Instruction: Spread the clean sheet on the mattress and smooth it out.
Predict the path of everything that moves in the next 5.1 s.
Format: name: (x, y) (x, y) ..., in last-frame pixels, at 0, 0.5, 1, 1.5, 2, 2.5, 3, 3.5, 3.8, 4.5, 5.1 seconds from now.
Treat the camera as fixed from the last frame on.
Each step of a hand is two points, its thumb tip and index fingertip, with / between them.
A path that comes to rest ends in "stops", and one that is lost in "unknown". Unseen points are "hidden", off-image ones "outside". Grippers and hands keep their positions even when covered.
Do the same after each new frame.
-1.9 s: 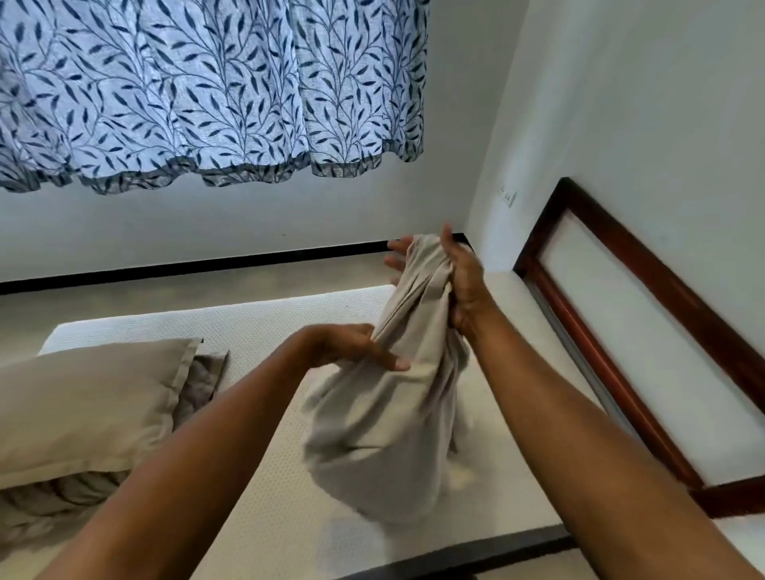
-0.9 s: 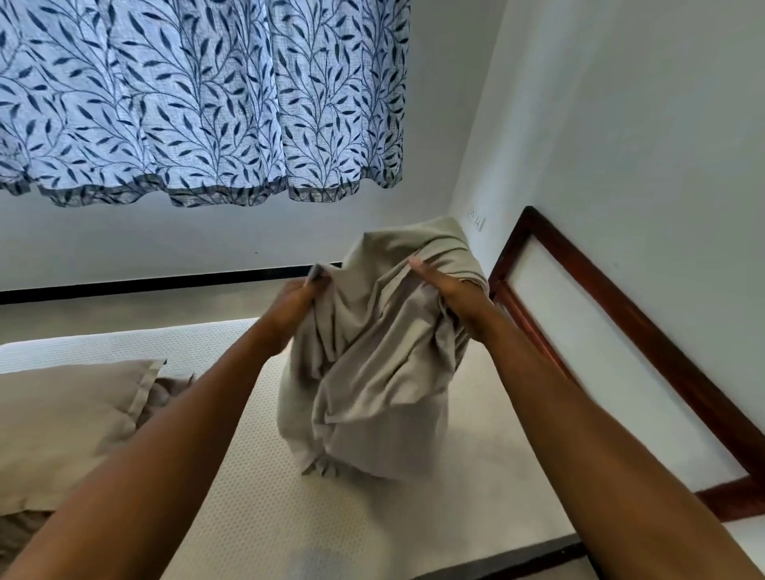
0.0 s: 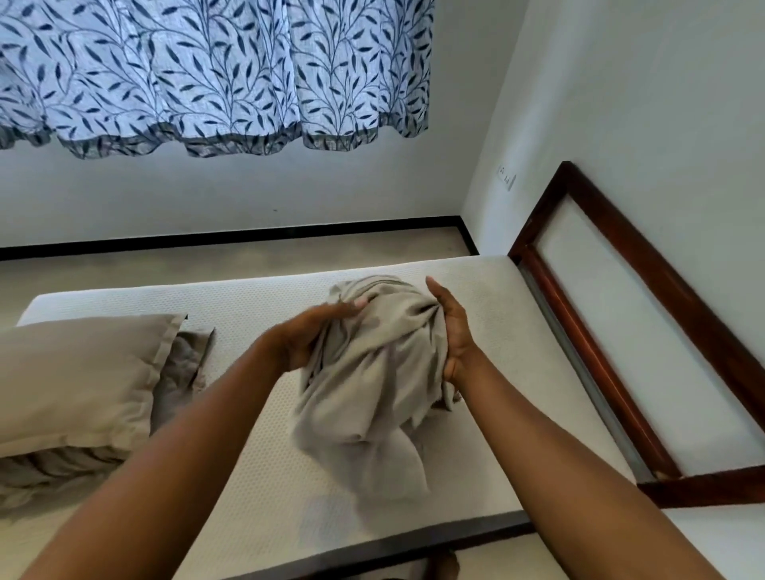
light grey bed sheet: (377, 371) (381, 388) (473, 334) (414, 354) (358, 351) (331, 374) (306, 403) (397, 370) (440, 362) (432, 353) (423, 380)
left hand: (366, 317)/(377, 322) (372, 391)/(382, 385) (443, 412)/(446, 387) (376, 369)/(371, 372) (294, 401)/(298, 363) (178, 427)/(166, 419) (212, 440)/(210, 432) (366, 399)/(362, 391) (437, 378)/(431, 360) (446, 369)/(442, 363) (421, 409)/(422, 405)
right hand: (417, 282)/(384, 301) (421, 306)/(409, 314) (563, 232)/(577, 222) (456, 329)/(424, 345) (318, 341)/(303, 350) (311, 391)/(318, 397) (313, 410)/(319, 418) (435, 419)/(437, 422) (502, 392)/(507, 403) (476, 366)/(467, 373) (485, 336)/(479, 334)

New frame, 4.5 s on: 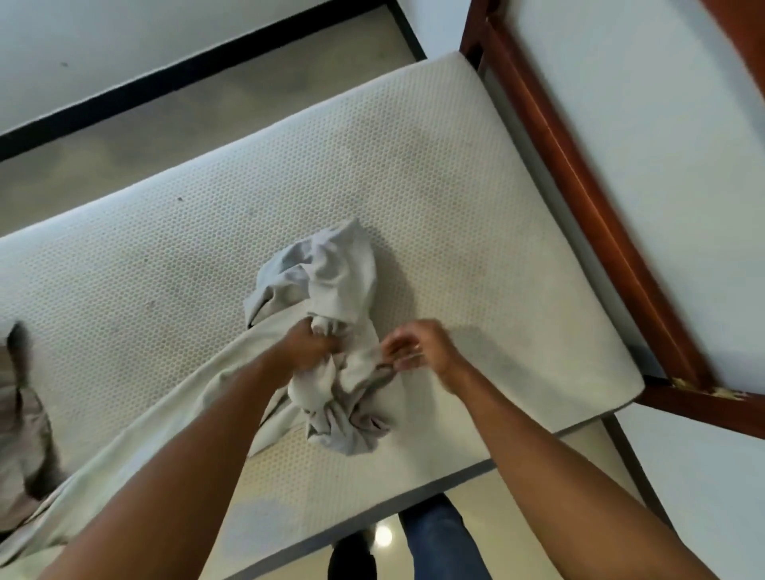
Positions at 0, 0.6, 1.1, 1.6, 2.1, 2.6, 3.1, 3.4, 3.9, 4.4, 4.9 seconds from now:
light grey bed sheet: (317, 323) (302, 384) (385, 367) (401, 348) (422, 290) (375, 321) (289, 339) (274, 336) (293, 333) (276, 339) (259, 399)
left hand: (345, 346)/(341, 330) (300, 446)/(309, 426) (356, 410)/(357, 395) (350, 339)/(364, 313) (343, 290)/(331, 284) (277, 371)/(260, 339) (108, 274)/(106, 273) (206, 331)/(201, 310) (260, 354)/(266, 346) (269, 349)/(268, 362) (369, 531)/(371, 532)
right hand: (393, 332)/(380, 347) (404, 272)/(394, 265) (455, 334)/(449, 320) (434, 292)/(511, 292) (581, 179)/(598, 179) (399, 355)/(417, 360) (365, 381)/(368, 376) (348, 398)/(351, 395) (392, 368)/(391, 360) (372, 347)/(369, 340) (397, 361)/(402, 360)

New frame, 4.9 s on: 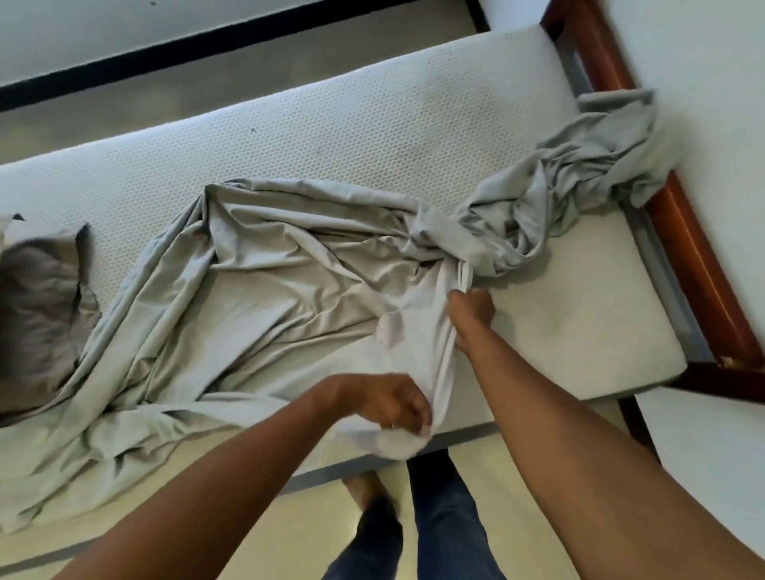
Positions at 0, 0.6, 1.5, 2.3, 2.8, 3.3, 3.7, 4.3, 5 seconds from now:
light grey bed sheet: (323, 305) (376, 338) (438, 314) (412, 268) (437, 218) (428, 196) (425, 144) (412, 188) (429, 200)
left hand: (422, 432)/(422, 435) (467, 464)/(468, 463) (487, 215)/(479, 215) (416, 243)/(397, 205) (434, 204)/(405, 174) (390, 61)/(382, 64) (368, 40)/(328, 22) (482, 166)/(481, 159) (508, 263)/(498, 236)
right hand: (454, 295)/(456, 299) (574, 473)/(568, 483) (570, 306)/(563, 306) (531, 198)/(563, 144) (542, 110)/(551, 102) (520, 143)/(522, 143) outside (569, 139)/(582, 147) (610, 197)/(616, 184)

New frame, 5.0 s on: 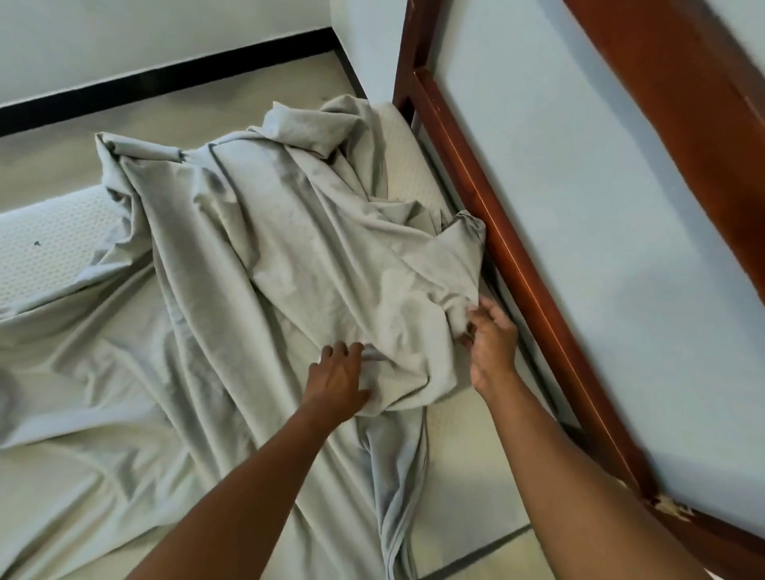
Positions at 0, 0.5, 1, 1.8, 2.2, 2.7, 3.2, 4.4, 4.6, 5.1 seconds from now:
light grey bed sheet: (251, 335) (229, 352) (262, 359) (232, 380) (248, 399) (277, 450) (320, 425) (332, 401) (329, 410) (335, 403)
left hand: (367, 394)/(356, 356) (284, 360)/(284, 349) (374, 373)/(364, 381) (390, 463)/(387, 451) (371, 423)/(374, 428) outside outside (466, 459)/(453, 471) (468, 479)/(445, 494) (460, 490)/(463, 491)
right hand: (465, 312)/(470, 297) (412, 372)/(424, 370) (489, 465)/(476, 473) (430, 327)/(418, 328) (586, 388)/(574, 379) (508, 482)/(477, 473) (487, 574)/(492, 559) (488, 483)/(473, 474) (507, 503)/(499, 517) (529, 499)/(539, 501)

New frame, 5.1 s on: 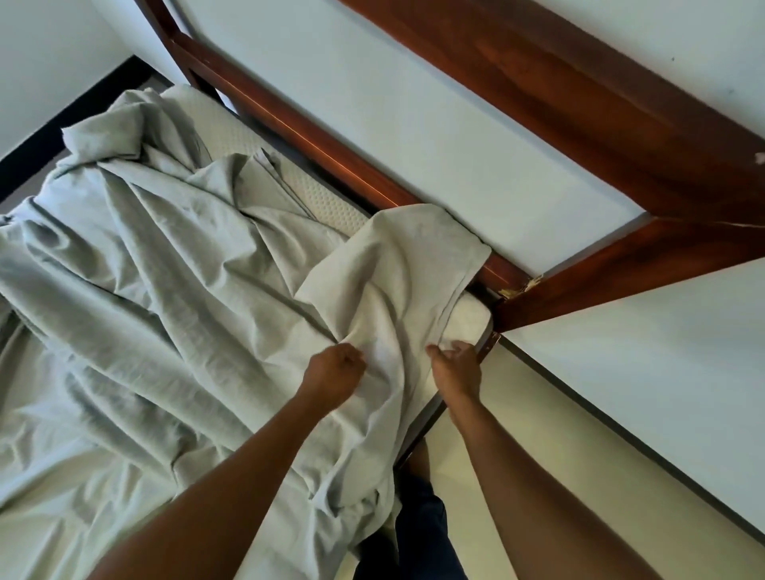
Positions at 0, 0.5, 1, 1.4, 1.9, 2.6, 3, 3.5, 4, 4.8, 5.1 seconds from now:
light grey bed sheet: (203, 341) (216, 336) (235, 334) (236, 340) (214, 384) (231, 380) (218, 384) (210, 436) (191, 436) (238, 379) (254, 400)
left hand: (359, 362)/(363, 363) (374, 430)/(377, 430) (390, 401)/(390, 395) (390, 395)/(398, 393) (267, 532)/(266, 522) outside outside outside outside outside outside
right hand: (429, 343)/(449, 344) (457, 387)/(458, 393) (503, 352)/(493, 363) (494, 383)/(512, 374) (418, 468)/(410, 454) outside outside outside outside outside outside

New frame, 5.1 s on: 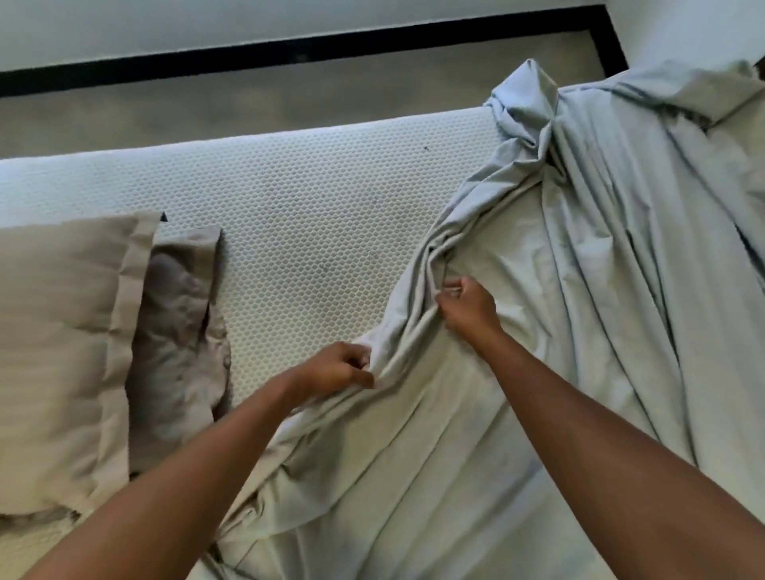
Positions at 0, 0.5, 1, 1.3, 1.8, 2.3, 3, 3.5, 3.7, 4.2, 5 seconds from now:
light grey bed sheet: (526, 359) (493, 332) (428, 311) (470, 291) (470, 291) (470, 291) (470, 291) (529, 281) (527, 271) (516, 282) (546, 275)
left hand: (375, 385)/(358, 379) (290, 270)/(280, 287) (182, 196)/(144, 180) (295, 334)/(307, 311) (349, 372)/(359, 341) (600, 408)/(589, 358) (700, 288)/(678, 258) (631, 213)/(634, 180) (630, 210)/(633, 179) (644, 204)/(631, 182) (652, 223)/(641, 197)
right hand: (437, 295)/(442, 290) (424, 207)/(437, 207) (256, 154)/(269, 124) (328, 268)/(333, 246) (456, 412)/(470, 382) (693, 445)/(686, 403) outside (737, 209)/(721, 187) outside (671, 163)/(670, 151) outside

